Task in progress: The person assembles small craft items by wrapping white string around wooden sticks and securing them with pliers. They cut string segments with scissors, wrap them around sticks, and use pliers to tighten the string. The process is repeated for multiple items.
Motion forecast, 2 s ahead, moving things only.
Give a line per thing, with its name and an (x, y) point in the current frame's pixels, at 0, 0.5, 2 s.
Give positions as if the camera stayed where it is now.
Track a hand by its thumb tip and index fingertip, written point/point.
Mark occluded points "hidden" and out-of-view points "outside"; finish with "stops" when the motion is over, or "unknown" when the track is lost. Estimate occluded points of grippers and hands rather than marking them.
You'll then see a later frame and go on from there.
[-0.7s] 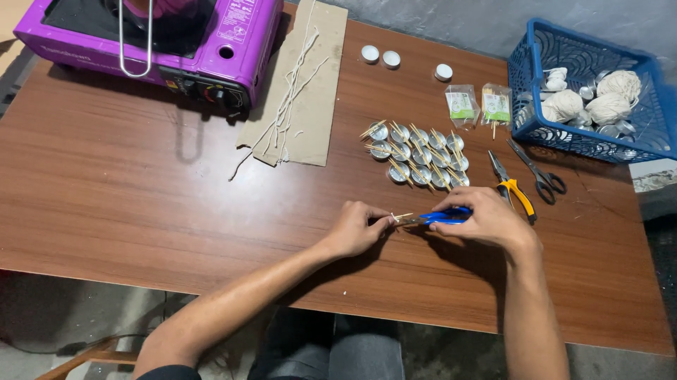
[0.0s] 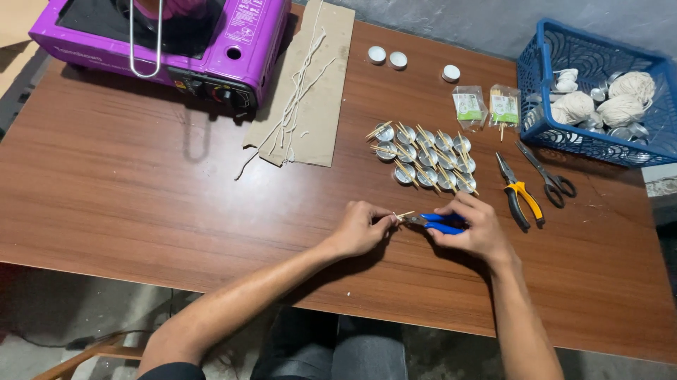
blue-handled cutting pliers: (434, 222) (431, 226) (497, 229)
right hand: (431, 231)/(439, 215) (429, 232)/(440, 220) (485, 234)/(500, 226)

